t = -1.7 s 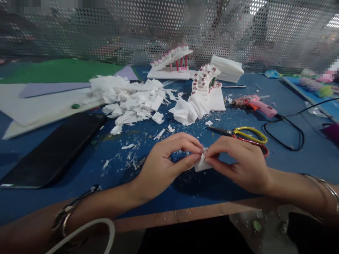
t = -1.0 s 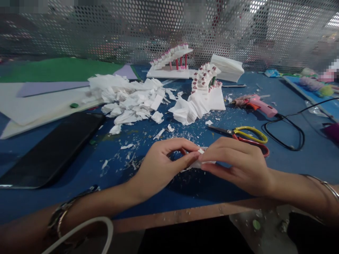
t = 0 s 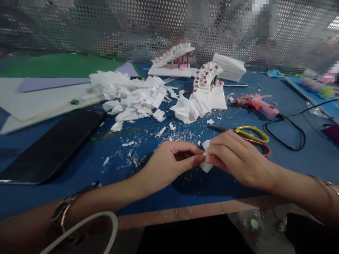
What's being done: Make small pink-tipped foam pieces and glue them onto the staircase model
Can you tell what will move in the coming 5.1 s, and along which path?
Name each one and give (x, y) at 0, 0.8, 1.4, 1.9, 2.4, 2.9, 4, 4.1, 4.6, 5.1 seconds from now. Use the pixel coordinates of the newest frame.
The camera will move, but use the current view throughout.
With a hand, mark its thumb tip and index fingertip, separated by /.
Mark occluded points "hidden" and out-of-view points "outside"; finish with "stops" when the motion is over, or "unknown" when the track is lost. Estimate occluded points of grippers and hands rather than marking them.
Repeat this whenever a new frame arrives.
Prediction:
small white tissue piece: (207, 157) (205, 160) (210, 174) (211, 167) (209, 168) (207, 165) (211, 171) (210, 170) (206, 147) (208, 163)
left hand: (205, 160)/(204, 164) (202, 156)/(206, 159) (204, 173)/(207, 176) (201, 160)/(207, 162) (204, 167)/(209, 164) (202, 160)/(205, 159) (202, 154)/(201, 153) (202, 153)/(201, 152) (200, 144)/(197, 142) (200, 145)/(197, 140)
right hand: (210, 161)/(209, 159) (211, 159)/(211, 158) (213, 177)/(213, 177) (211, 164)/(211, 166) (209, 168)/(213, 167) (205, 172)/(208, 149) (204, 161)/(206, 168) (203, 159)/(206, 168) (211, 152)/(206, 152) (200, 153)/(204, 157)

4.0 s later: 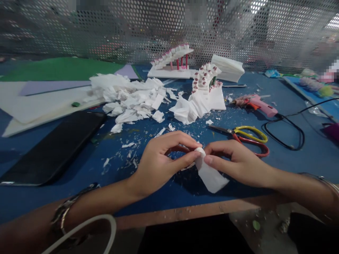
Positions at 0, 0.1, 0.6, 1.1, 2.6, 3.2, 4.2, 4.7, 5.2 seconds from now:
small white tissue piece: (209, 171) (209, 170) (205, 147) (206, 163) (209, 147) (209, 147) (216, 158) stops
left hand: (200, 154)/(200, 153) (201, 153)/(199, 152) (198, 145)/(195, 143) (197, 145)/(195, 140) (201, 137)/(199, 130) (201, 136)/(199, 129) (204, 143)/(200, 134) (203, 145)/(201, 136) (202, 141)/(200, 133)
right hand: (202, 162)/(205, 168) (201, 159)/(204, 168) (209, 153)/(204, 153) (197, 154)/(202, 157) (204, 140)/(196, 133) (209, 139)/(204, 135) (207, 142)/(212, 139) (207, 143)/(209, 135) (210, 150)/(198, 147)

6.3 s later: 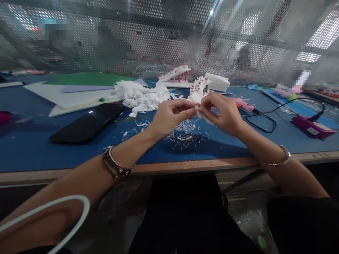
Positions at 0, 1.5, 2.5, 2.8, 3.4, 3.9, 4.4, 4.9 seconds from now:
left hand: (199, 112)/(199, 108) (199, 112)/(201, 109) (198, 109)/(201, 107) (199, 112)/(201, 109) (200, 113)/(202, 110) (197, 112)/(199, 94) (196, 111)/(197, 108) (197, 111)/(200, 108)
right hand: (201, 110)/(203, 110) (197, 110)/(205, 110) (202, 112)/(194, 111) (201, 114)/(196, 115) (199, 111)/(201, 112) (202, 108)/(202, 108) (199, 111)/(201, 110) (198, 111)/(202, 112)

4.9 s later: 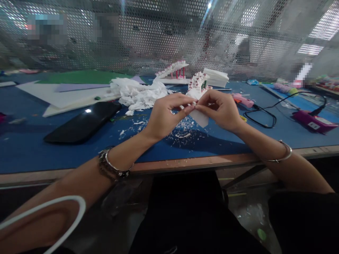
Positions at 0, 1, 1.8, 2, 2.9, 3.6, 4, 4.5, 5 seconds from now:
small white tissue piece: (200, 116) (200, 116) (199, 113) (199, 112) (199, 113) (200, 113) (197, 113) (200, 111) (201, 108)
right hand: (195, 108)/(200, 109) (199, 105)/(198, 107) (199, 103)/(199, 106) (200, 103)/(200, 105) (196, 106)/(198, 105) (196, 105)/(201, 105) (195, 107)/(199, 99) (197, 104)/(197, 100) (196, 107)/(200, 106)

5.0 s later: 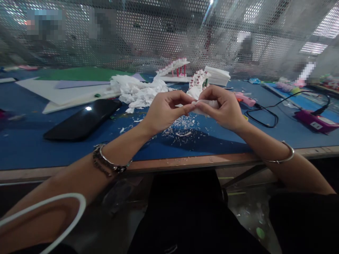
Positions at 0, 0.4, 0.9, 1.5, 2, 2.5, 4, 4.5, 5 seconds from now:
small white tissue piece: (202, 107) (202, 111) (201, 107) (196, 113) (199, 115) (197, 110) (199, 106) stops
left hand: (198, 108)/(195, 106) (195, 105)/(197, 102) (194, 103)/(191, 95) (195, 101)/(194, 101) (198, 109)/(197, 107) (194, 102)/(193, 100) (195, 104)/(197, 98) (194, 103)/(195, 98) (194, 101)/(195, 101)
right hand: (197, 105)/(201, 105) (197, 101)/(200, 102) (199, 99)/(200, 101) (195, 105)/(199, 106) (195, 109)/(203, 109) (196, 108)/(194, 102) (198, 102)/(200, 104) stops

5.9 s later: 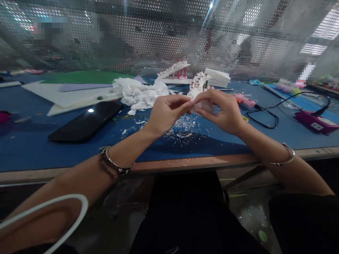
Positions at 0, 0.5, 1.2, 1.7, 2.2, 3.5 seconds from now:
left hand: (197, 103)/(195, 105) (194, 102)/(195, 105) (197, 105)/(198, 105) (197, 111)/(201, 105) (197, 107)/(198, 106) (198, 107)/(199, 103)
right hand: (198, 110)/(194, 104) (201, 109)/(192, 103) (201, 106)/(202, 106) (198, 107)/(201, 106) (201, 105)/(201, 103) (199, 108)/(200, 101)

